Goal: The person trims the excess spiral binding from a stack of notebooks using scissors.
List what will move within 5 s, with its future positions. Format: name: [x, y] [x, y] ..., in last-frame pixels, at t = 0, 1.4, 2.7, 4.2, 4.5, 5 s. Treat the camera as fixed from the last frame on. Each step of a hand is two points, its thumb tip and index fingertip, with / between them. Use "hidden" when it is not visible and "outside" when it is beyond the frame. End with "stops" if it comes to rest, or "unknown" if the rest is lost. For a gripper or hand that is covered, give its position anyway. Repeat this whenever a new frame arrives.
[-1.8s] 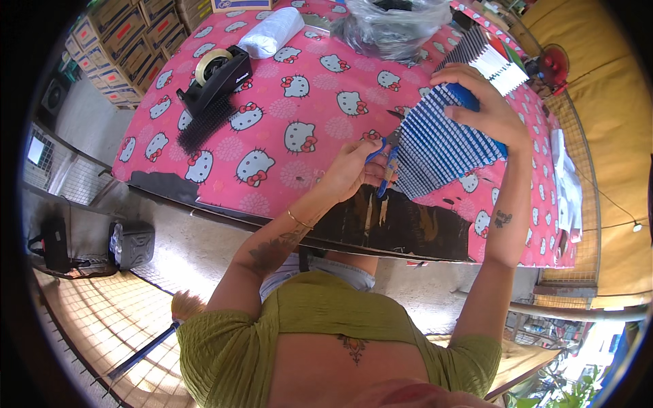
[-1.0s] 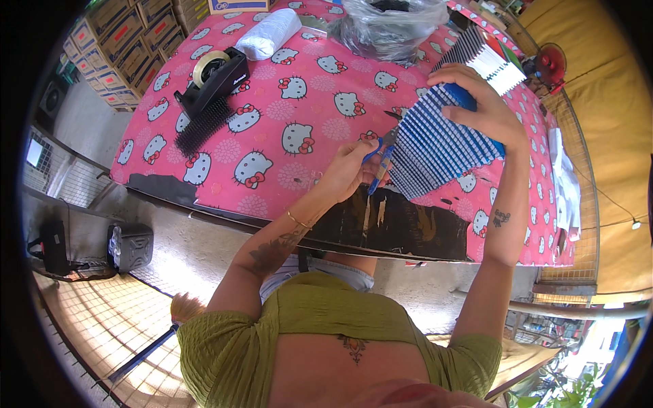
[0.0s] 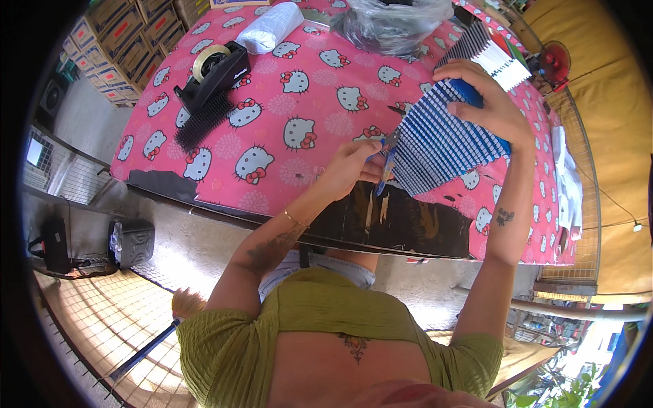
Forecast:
blue-handled scissors: [388, 159] [381, 161] [382, 161] [372, 156] [376, 168] [374, 170]
left hand: [376, 143]/[386, 151] [372, 146]/[380, 156] [371, 145]/[380, 158] [373, 153]/[375, 159] [368, 152]/[376, 161] [367, 156]/[373, 165]

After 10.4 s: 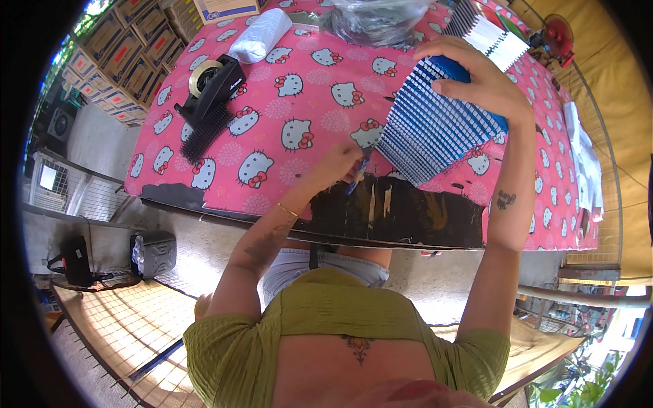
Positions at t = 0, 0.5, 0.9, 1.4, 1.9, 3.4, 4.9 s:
blue-handled scissors: [361, 167] [370, 158] [366, 169] [362, 167] [358, 152] [307, 135] [394, 93]
stack of blue spiral notebooks: [437, 119] [438, 120] [439, 119] [441, 119] [439, 116] [426, 95] [429, 99]
left hand: [360, 153]/[362, 160] [368, 156]/[361, 156] [360, 152]/[364, 162] [360, 151]/[363, 163] [356, 157]/[355, 153] [323, 159]/[319, 132] [391, 76]/[405, 86]
right hand: [437, 85]/[422, 58] [438, 87]/[423, 61] [436, 84]/[421, 57] [438, 85]/[423, 59] [449, 49]/[440, 33] [389, 156]/[378, 145] [397, 44]/[387, 33]

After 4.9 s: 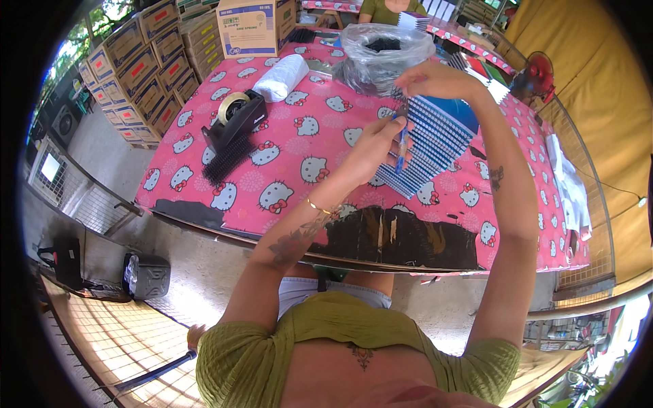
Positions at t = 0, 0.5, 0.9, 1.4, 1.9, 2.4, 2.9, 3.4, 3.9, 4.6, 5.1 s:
blue-handled scissors: [403, 135] [409, 132] [407, 135] [405, 132] [406, 137] [404, 147] [404, 152] [401, 156] [399, 158] [394, 160] [393, 164]
left hand: [402, 121]/[411, 129] [406, 118]/[412, 128] [410, 122]/[415, 133] [405, 117]/[412, 128] [402, 121]/[410, 133] [403, 133]/[408, 144] [403, 138]/[408, 148] [400, 142]/[405, 153] [401, 144]/[403, 152] [395, 146]/[398, 155] [394, 153]/[395, 161]
right hand: [406, 96]/[397, 86] [397, 88]/[398, 83] [399, 83]/[401, 80] [398, 93]/[394, 89] [394, 101]/[403, 96] [391, 108]/[397, 100] [389, 103]/[392, 97] [388, 105]/[395, 100] [386, 111]/[393, 100] [384, 114]/[386, 113] [384, 118]/[388, 115]

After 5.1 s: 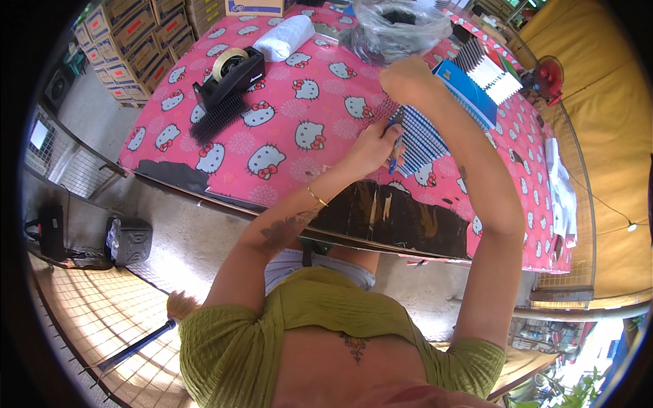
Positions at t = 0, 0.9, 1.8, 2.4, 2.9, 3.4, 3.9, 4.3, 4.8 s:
blue-handled scissors: [396, 139] [398, 132] [397, 143] [390, 143] [387, 144] [384, 141] [383, 144] [384, 150] [379, 148]
left hand: [399, 127]/[398, 136] [400, 117]/[402, 126] [399, 131]/[400, 140] [392, 132]/[394, 140] [394, 132]/[395, 141] [390, 129]/[391, 137] [387, 130]/[390, 138] [383, 134]/[387, 141] [383, 137]/[384, 145]
right hand: [392, 90]/[396, 88] [396, 88]/[396, 89] [391, 92]/[389, 91] [392, 98]/[389, 96] [394, 100]/[390, 97] [390, 103]/[387, 102] [382, 110]/[380, 106] stops

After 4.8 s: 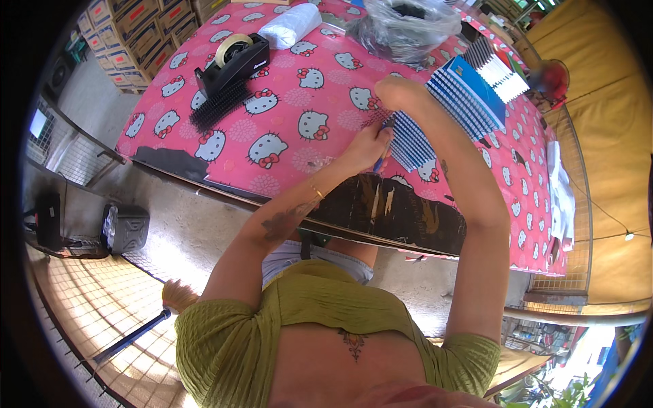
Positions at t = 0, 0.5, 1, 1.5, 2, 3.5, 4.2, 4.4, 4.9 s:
blue-handled scissors: [385, 142] [384, 141] [384, 146] [383, 147] [381, 149] [375, 156] [372, 148] [374, 150] [376, 156]
left hand: [389, 131]/[390, 139] [389, 129]/[390, 137] [386, 130]/[388, 140] [383, 133]/[384, 143] [380, 135]/[382, 146] [378, 144]/[379, 154] stops
right hand: [390, 104]/[388, 100] [390, 107]/[386, 102] [387, 111]/[383, 106] [386, 114]/[380, 107] [384, 116]/[379, 109] [377, 115]/[371, 107] stops

